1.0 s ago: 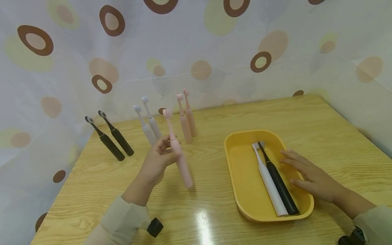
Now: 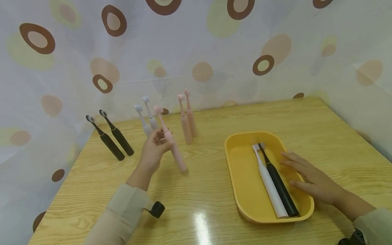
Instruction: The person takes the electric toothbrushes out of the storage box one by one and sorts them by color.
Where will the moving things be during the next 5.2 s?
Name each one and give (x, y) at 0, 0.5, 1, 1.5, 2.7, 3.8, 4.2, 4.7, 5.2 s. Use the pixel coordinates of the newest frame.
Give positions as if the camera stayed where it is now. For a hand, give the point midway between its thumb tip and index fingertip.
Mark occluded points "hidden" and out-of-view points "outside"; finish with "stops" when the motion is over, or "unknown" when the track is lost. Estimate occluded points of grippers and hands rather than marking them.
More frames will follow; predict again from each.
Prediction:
pink electric toothbrush: (171, 142) (179, 135) (178, 129) stops
left hand: (177, 135) (183, 128) (182, 124) (182, 123) (181, 122) (182, 128) (198, 133) (217, 138) (239, 148)

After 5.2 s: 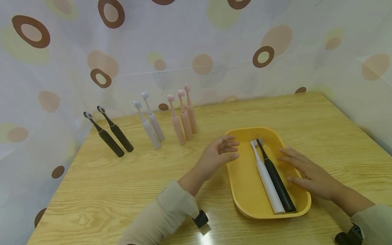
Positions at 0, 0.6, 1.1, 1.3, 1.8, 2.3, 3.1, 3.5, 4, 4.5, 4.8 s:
white electric toothbrush: (266, 177) (266, 177) (266, 177) (266, 177) (266, 179) (264, 179) (258, 165) (257, 158) (252, 153) (240, 148) (227, 144)
left hand: (240, 145) (257, 152) (264, 157) (265, 160) (267, 167) (266, 167) (261, 153) (261, 146) (255, 138) (243, 136) (229, 132)

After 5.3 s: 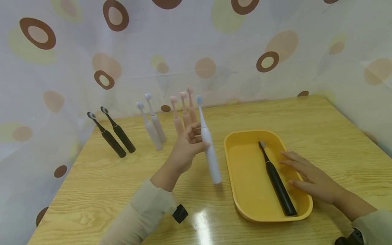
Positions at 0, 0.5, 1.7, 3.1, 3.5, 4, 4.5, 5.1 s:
white electric toothbrush: (208, 144) (188, 141) (148, 140) (144, 136) stops
left hand: (211, 133) (192, 133) (152, 134) (150, 132) (149, 130) (144, 132) (153, 137) (193, 144)

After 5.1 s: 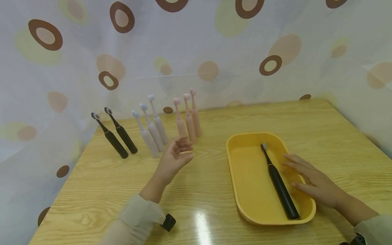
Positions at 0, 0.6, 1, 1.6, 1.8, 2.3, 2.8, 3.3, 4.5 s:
black electric toothbrush: (278, 181) (278, 181) (278, 181) (278, 181) (278, 181) (278, 181) (278, 181) (276, 182) (267, 171)
left hand: (195, 145) (226, 154) (243, 159) (260, 162) (265, 163) (271, 164) (275, 170) (278, 173) (271, 158)

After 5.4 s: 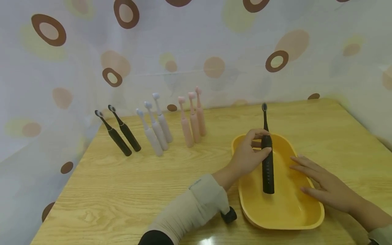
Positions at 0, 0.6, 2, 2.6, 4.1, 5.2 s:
black electric toothbrush: (267, 150) (251, 147) (176, 139) (140, 141) (123, 143) (123, 143)
left hand: (272, 140) (254, 137) (181, 134) (148, 137) (129, 138) (129, 138)

